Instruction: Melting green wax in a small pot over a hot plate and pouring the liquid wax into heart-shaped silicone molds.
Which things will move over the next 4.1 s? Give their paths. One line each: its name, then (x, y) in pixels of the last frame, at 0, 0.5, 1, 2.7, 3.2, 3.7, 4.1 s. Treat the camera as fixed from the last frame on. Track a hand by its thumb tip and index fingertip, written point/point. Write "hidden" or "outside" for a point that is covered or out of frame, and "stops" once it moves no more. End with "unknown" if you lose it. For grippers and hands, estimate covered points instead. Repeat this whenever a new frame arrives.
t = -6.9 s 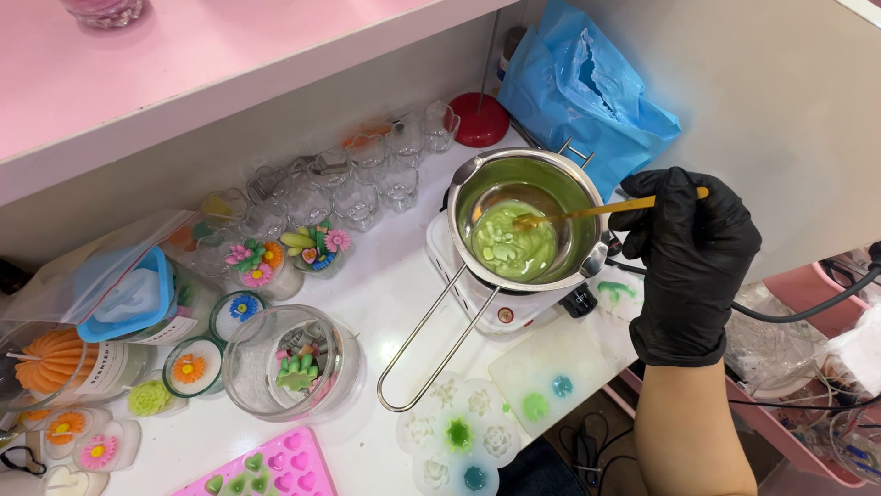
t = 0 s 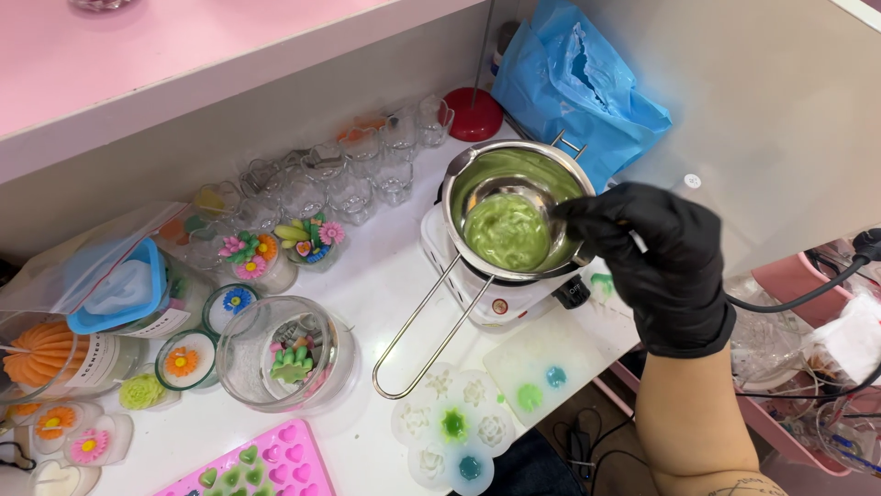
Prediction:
steel melting pot with wire handle: (519, 212) (519, 212) (519, 212) (427, 436) (437, 451) (448, 466) (456, 478)
long gold stirring spoon: (578, 218) (595, 225) (650, 232) (546, 463) (571, 466) outside (545, 487)
right hand: (587, 221)/(586, 216) (654, 210)/(645, 214) (708, 245)/(702, 244) (582, 454)/(576, 445) outside/(640, 493) outside (584, 479)/(568, 465)

